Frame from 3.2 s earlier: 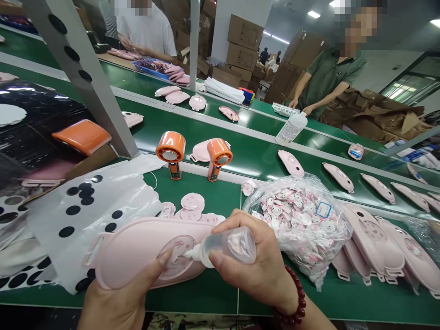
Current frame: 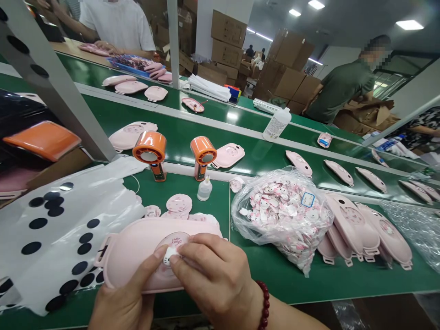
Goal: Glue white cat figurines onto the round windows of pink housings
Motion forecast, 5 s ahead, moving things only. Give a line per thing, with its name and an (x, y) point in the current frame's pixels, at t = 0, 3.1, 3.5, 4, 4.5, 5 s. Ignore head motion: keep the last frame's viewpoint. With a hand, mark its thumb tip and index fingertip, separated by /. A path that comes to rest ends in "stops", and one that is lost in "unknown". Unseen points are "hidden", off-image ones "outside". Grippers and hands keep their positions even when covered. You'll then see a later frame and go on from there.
pink oval housing with round window: (159, 254) hidden (146, 259) (145, 251) (135, 252) (128, 261)
small clear glue bottle: (204, 190) (204, 190) (204, 190) (200, 188) (210, 243) (202, 245)
right hand: (180, 274)/(167, 264) (169, 273)/(181, 217) (172, 254)/(176, 226) (198, 197)/(204, 186) (203, 263)/(206, 239) (197, 258)/(196, 243)

